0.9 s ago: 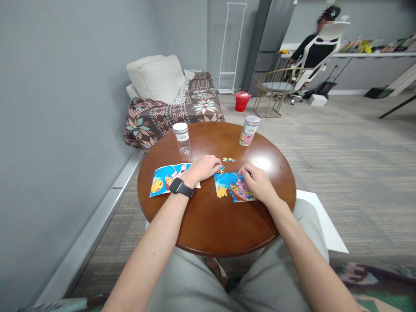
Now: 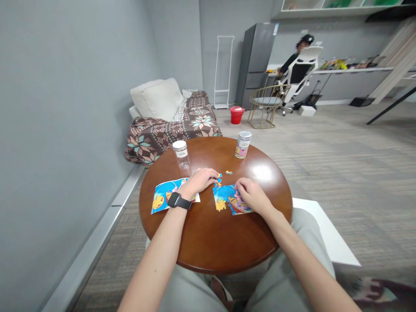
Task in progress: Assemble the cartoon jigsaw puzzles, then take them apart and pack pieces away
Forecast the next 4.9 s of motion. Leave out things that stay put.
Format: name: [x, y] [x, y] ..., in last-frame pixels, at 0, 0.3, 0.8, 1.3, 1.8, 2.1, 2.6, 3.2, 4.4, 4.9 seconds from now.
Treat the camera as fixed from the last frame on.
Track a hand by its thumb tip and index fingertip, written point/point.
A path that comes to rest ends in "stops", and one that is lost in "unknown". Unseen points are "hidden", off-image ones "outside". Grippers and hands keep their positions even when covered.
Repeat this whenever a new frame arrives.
mostly blue puzzle piece: [219, 180] [219, 180] [219, 180] [219, 180] [221, 180] [221, 180] [220, 179] [222, 180] [224, 182] [230, 180]

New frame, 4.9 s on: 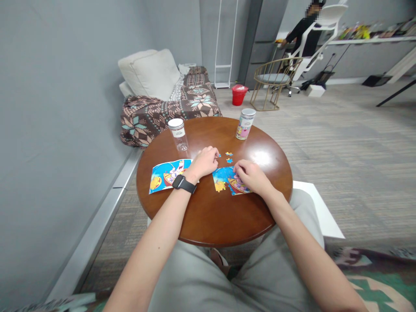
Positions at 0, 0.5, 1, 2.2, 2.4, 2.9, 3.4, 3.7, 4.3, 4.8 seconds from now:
yellow and blue puzzle piece: [218, 156] [219, 157] [215, 160] [226, 168] [227, 170] [227, 176] [225, 179] [226, 182] [226, 183] [222, 189]
left hand: [213, 160]/[218, 159] [217, 159]/[218, 159] [215, 160]/[214, 161] [226, 168]/[224, 163] [225, 169]/[225, 164] [227, 175]/[227, 168] [227, 179]/[225, 171] [227, 183]/[225, 176] [225, 183]/[226, 176] [215, 162]/[218, 164]
right hand: [238, 168]/[236, 174] [237, 168]/[236, 174] [237, 168]/[236, 174] [234, 168]/[231, 165] [230, 172]/[229, 168] [227, 179]/[226, 173] [225, 183]/[229, 178] [226, 187]/[227, 178] [227, 184]/[224, 179] [223, 190]/[226, 192]

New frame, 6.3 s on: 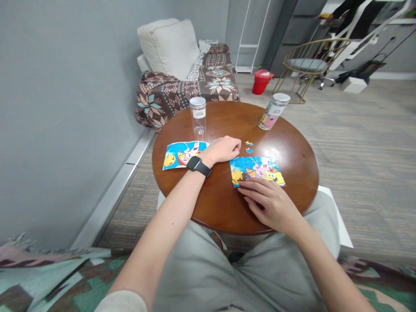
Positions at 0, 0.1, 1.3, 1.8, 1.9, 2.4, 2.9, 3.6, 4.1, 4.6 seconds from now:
yellow and blue puzzle piece: [237, 185] [235, 185] [236, 185] [235, 186] [236, 186] [237, 185] [237, 182] [250, 185] [253, 184] [253, 184]
left hand: [235, 150]/[237, 153] [235, 150]/[237, 153] [236, 154]/[237, 156] [236, 155]/[238, 156] [236, 155]/[238, 156] [238, 169]/[232, 160] stops
right hand: [247, 198]/[236, 192] [247, 199]/[234, 193] [246, 197]/[235, 189] [244, 198]/[233, 189] [244, 198]/[234, 191] [239, 187]/[243, 187] [236, 184]/[241, 185] [252, 186]/[249, 187] [253, 183]/[253, 179] [256, 181]/[255, 181]

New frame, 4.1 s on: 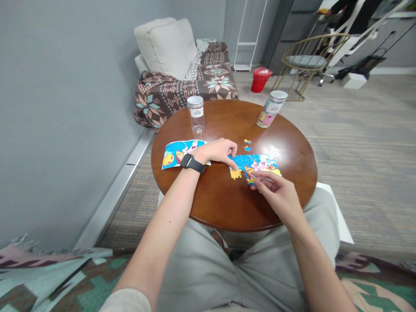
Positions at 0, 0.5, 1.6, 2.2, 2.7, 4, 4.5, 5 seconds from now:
yellow and blue puzzle piece: [252, 182] [252, 182] [255, 183] [253, 181] [243, 180] [240, 180] stops
right hand: [252, 181]/[252, 177] [255, 179]/[254, 179] [256, 179]/[256, 177] [255, 181]/[264, 184] [247, 181]/[248, 182] [246, 178]/[242, 180] stops

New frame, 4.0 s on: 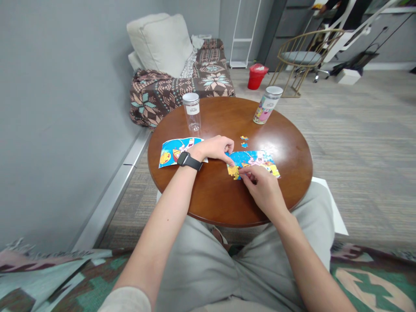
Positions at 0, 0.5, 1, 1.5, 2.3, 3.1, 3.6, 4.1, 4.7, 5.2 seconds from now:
right hand: [243, 174]/[239, 176] [249, 177]/[243, 178] [241, 180]/[240, 177] [241, 181]/[240, 181] [239, 181]/[241, 179] [243, 183]/[242, 179] stops

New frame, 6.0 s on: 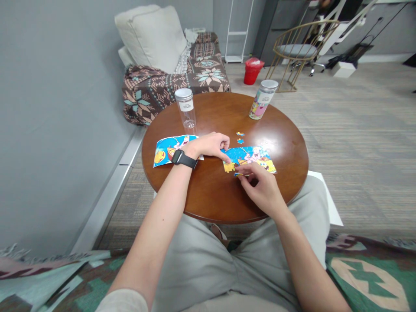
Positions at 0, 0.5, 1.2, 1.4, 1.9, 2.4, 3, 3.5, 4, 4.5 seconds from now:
yellow and blue puzzle piece: [237, 174] [236, 172] [232, 174] [230, 175] stops
left hand: [230, 162]/[223, 153] [229, 161]/[223, 152] [221, 185]/[226, 178] [222, 189]/[230, 178] [224, 190]/[229, 177] [226, 191]/[231, 178] [226, 192]/[231, 178] [219, 184]/[221, 177] [227, 121]/[225, 126] [221, 136]/[220, 140]
right hand: [241, 175]/[236, 173] [240, 174]/[238, 173] [238, 175]/[234, 174] [236, 173]/[230, 174] [235, 174]/[225, 174] [242, 178]/[228, 178] [242, 179]/[227, 177] [247, 178]/[237, 177] [248, 178]/[240, 181] [247, 157]/[241, 156]

